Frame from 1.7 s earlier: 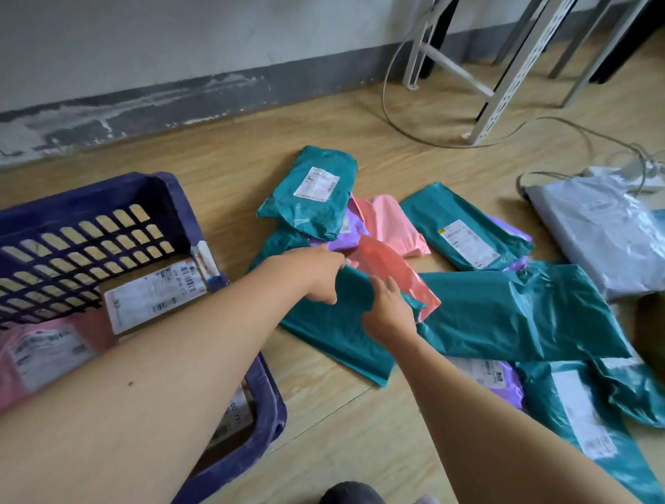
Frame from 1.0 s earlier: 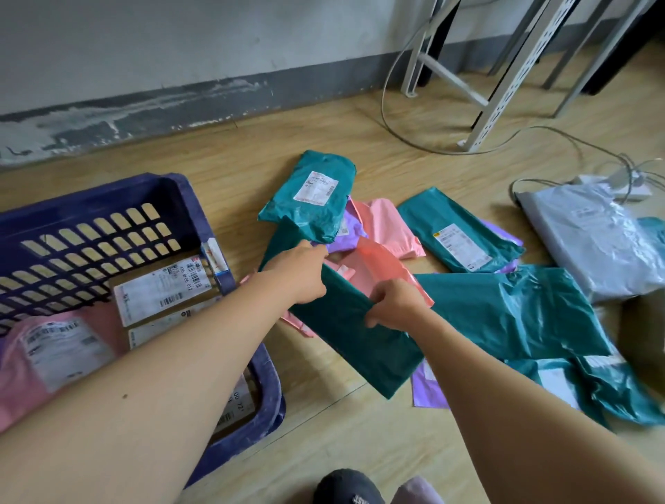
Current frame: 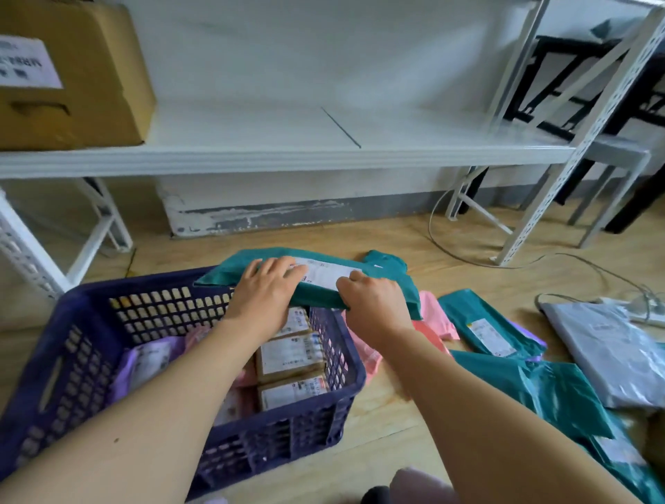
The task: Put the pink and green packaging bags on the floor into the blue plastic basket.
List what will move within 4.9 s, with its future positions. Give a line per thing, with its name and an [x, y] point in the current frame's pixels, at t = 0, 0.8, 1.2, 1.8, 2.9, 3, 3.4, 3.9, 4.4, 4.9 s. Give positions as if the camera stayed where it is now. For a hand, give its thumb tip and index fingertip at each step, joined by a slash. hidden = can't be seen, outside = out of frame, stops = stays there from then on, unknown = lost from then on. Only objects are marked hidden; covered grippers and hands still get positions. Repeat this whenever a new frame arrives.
green packaging bag: [315, 277] [195, 339] [188, 389] [207, 446] [208, 470] [207, 470] [212, 469] [207, 457] [151, 421] [151, 421]
left hand: [278, 290]/[309, 254] [119, 342]/[151, 300] [109, 393]/[144, 359] [131, 414]/[150, 393] [158, 406]/[120, 401] [155, 410]/[136, 378] [173, 418]/[177, 398] [167, 411]/[169, 399] [233, 318]/[236, 320] [315, 285]/[319, 282]
right hand: [353, 293]/[345, 287] [227, 340]/[221, 330] [210, 376]/[201, 370] [205, 388]/[194, 385] [228, 381]/[220, 375] [225, 379]/[217, 372] [215, 397]/[215, 386] [216, 389]/[216, 381] [271, 311]/[261, 308] [347, 291]/[339, 287]

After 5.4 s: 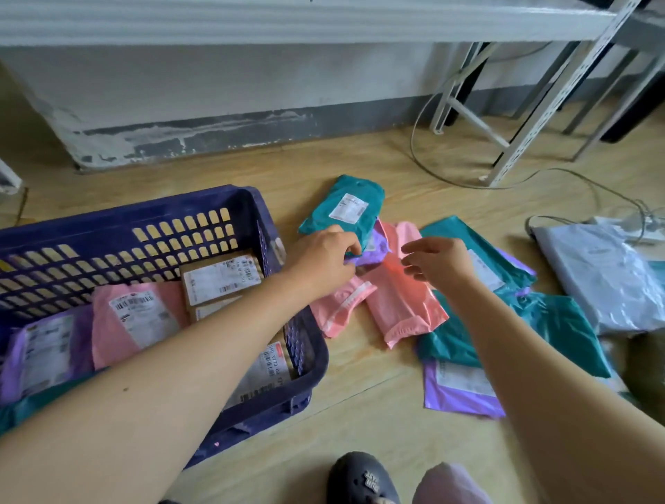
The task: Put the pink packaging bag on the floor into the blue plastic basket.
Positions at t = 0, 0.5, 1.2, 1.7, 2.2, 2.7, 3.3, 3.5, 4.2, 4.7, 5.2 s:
pink packaging bag: [400, 298] [400, 298] [398, 300] [401, 303] [383, 251] [273, 217] [135, 236] [82, 258] [60, 321] [71, 339] [42, 352]
left hand: [347, 260]/[356, 253] [401, 289]/[407, 265] [380, 308]/[385, 286] [394, 330]/[388, 281] [352, 285]/[345, 243] [223, 245]/[208, 228] [62, 279]/[54, 268] [8, 305]/outside outside outside outside
right hand: [416, 262]/[401, 255] [441, 300]/[431, 287] [418, 319]/[412, 315] [420, 280]/[427, 281] [403, 203]/[412, 206] [364, 210]/[358, 190] [171, 244]/[188, 250] [128, 264]/[147, 270] [71, 330]/[96, 324] [70, 296]/[70, 294] [61, 359]/[42, 331]

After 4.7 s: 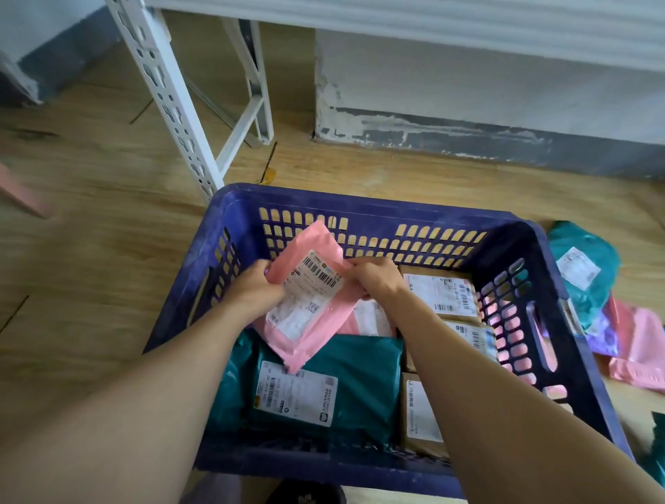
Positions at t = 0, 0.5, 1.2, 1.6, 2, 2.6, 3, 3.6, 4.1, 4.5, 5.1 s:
pink packaging bag: [306, 294] [279, 292] [285, 297] [284, 299] [286, 296] [280, 289] [269, 276] stops
pink packaging bag: [564, 376] [564, 376] [564, 376] [564, 376] [564, 376] [564, 376] [564, 376] [564, 376] [564, 376] [564, 376] [543, 363]
left hand: [278, 294]/[273, 264] [246, 282]/[224, 271] [285, 293]/[288, 265] [280, 331]/[300, 283] [275, 322]/[302, 278] [291, 336]/[309, 270] [384, 270]/[403, 246] [575, 289]/[586, 272] [637, 350]/[640, 334] [581, 350]/[582, 341] [567, 346]/[565, 334]
right hand: [346, 269]/[338, 263] [317, 317]/[304, 284] [340, 301]/[323, 279] [327, 357]/[320, 324] [337, 357]/[323, 320] [348, 315]/[341, 291] [440, 283]/[426, 270] [633, 331]/[603, 315] outside/[661, 351] [579, 387]/[570, 375] [541, 375]/[558, 386]

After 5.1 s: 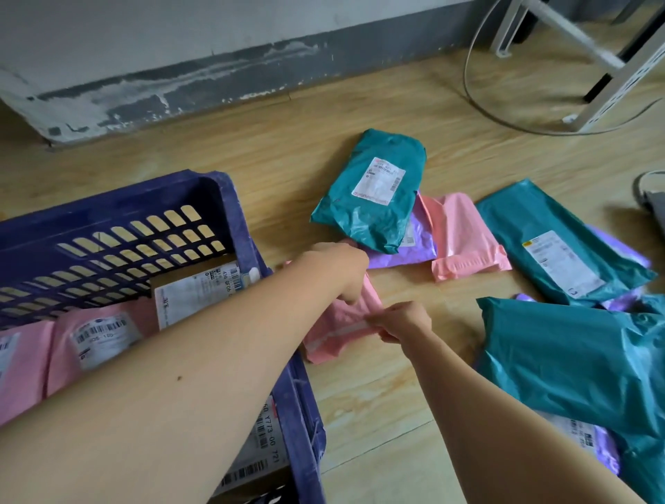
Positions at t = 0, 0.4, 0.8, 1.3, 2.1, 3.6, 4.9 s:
pink packaging bag: [339, 320] [359, 321] [410, 294] [142, 335] outside [123, 342] [152, 343]
left hand: [350, 291]/[356, 273] [365, 263]/[375, 244] [384, 357]/[330, 207] [96, 286]/outside outside outside [82, 411]/[61, 352]
right hand: [363, 320]/[378, 326] [411, 285]/[423, 297] [472, 213]/[460, 226] unknown

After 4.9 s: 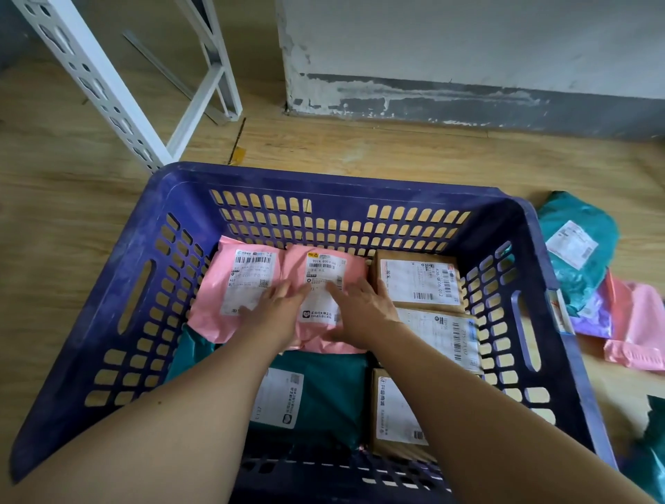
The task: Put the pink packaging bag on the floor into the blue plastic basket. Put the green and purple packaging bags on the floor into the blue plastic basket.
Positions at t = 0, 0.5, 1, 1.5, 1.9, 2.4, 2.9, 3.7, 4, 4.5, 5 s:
pink packaging bag: [323, 295] [324, 291] [318, 279] stops
green packaging bag: [649, 452] [649, 452] [649, 452] [649, 452] [649, 452] [649, 452] [649, 452] outside outside outside outside
left hand: [320, 328]/[309, 277] [317, 323]/[318, 276] [438, 292]/[462, 249] [656, 333]/outside outside outside outside outside outside outside outside
right hand: [318, 331]/[326, 277] [369, 301]/[365, 279] [482, 322]/[469, 278] outside outside outside outside outside outside outside outside

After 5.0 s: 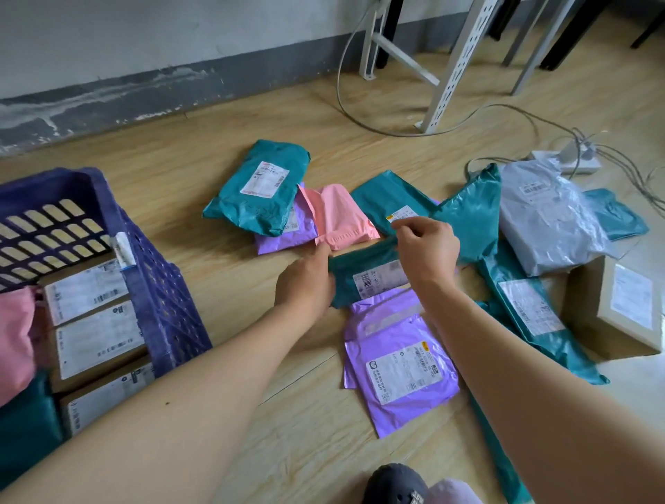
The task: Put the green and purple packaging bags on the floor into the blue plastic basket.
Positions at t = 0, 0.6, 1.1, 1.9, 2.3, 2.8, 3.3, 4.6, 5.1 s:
green packaging bag: [410, 255] [325, 257] [142, 228] outside outside outside outside outside outside
left hand: [325, 265]/[326, 256] [251, 218]/[260, 202] outside outside outside outside outside outside outside
right hand: [407, 230]/[389, 221] [357, 250]/[353, 201] [224, 217]/[210, 130] outside outside outside outside outside [14, 284]/outside

